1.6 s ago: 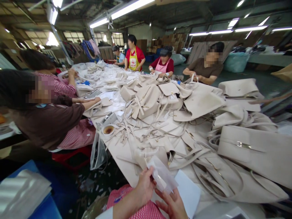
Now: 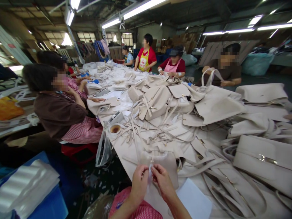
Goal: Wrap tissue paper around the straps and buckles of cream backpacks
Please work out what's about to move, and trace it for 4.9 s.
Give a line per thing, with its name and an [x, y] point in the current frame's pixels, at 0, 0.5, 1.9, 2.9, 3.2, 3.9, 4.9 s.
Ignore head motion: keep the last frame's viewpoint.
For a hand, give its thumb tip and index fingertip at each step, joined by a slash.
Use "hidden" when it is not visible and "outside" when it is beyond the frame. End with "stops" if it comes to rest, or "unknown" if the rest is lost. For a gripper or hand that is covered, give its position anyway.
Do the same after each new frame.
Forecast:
cream backpack: [161, 163] [164, 162] [168, 158] [160, 160] stops
white tissue paper sheet: [150, 176] [148, 178] [144, 169] [146, 178] [147, 175] [142, 186] [144, 159]
left hand: [150, 170]/[151, 172] [154, 170]/[151, 171] [155, 162]/[152, 160] [148, 176]/[149, 174] [149, 173]/[152, 171] [149, 172]/[146, 172] [138, 164]/[142, 152]

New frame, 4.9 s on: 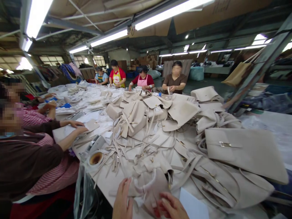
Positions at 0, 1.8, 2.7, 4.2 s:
cream backpack: [153, 181] [156, 165] [156, 160] [152, 150]
left hand: [129, 199]/[131, 181] [141, 181]/[141, 181] [128, 172]/[132, 167] unknown
right hand: [161, 199]/[158, 196] [165, 167]/[163, 171] [168, 151]/[168, 154] outside

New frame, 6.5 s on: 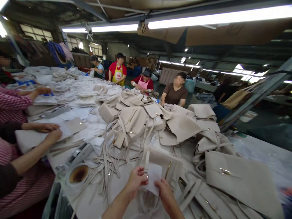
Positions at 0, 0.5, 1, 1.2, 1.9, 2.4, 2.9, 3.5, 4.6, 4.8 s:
cream backpack: [162, 172] [164, 172] [163, 172] [162, 171] [163, 172] [163, 173] [164, 173] [164, 173] [152, 177] [151, 176]
white tissue paper sheet: [153, 178] [148, 170] [147, 172] [145, 174] [143, 175] [142, 174] [139, 172] [143, 179] [143, 170] [143, 171]
left hand: [149, 178]/[145, 171] [144, 179]/[141, 176] [143, 179]/[139, 176] [143, 166]/[142, 168] [148, 168]/[147, 168] [146, 163]/[146, 168] [145, 162]/[145, 164] [142, 168]/[145, 166] [147, 164]/[145, 164] [147, 164]/[145, 164]
right hand: [154, 183]/[151, 176] [146, 173]/[144, 170] [145, 173]/[142, 170] [145, 173]/[143, 171] [147, 171]/[144, 172] [146, 169]/[142, 174] [143, 161]/[143, 165] [144, 161]/[144, 168] [190, 200]/[184, 196] unknown

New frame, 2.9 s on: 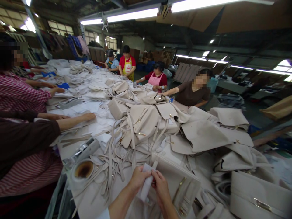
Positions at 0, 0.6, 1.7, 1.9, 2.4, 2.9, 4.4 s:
cream backpack: [175, 184] [174, 185] [168, 192] [167, 191] [166, 192] [168, 196] [170, 186]
white tissue paper sheet: [146, 181] [150, 190] [150, 181] [151, 182] [150, 181] [150, 185] [147, 192]
left hand: [154, 171]/[153, 173] [149, 177]/[153, 175] [157, 174]/[153, 173] [157, 175]/[153, 173] [155, 174]/[152, 172] [155, 175]/[152, 175] [150, 176]/[148, 182]
right hand: [152, 170]/[151, 173] [152, 170]/[152, 177] outside unknown

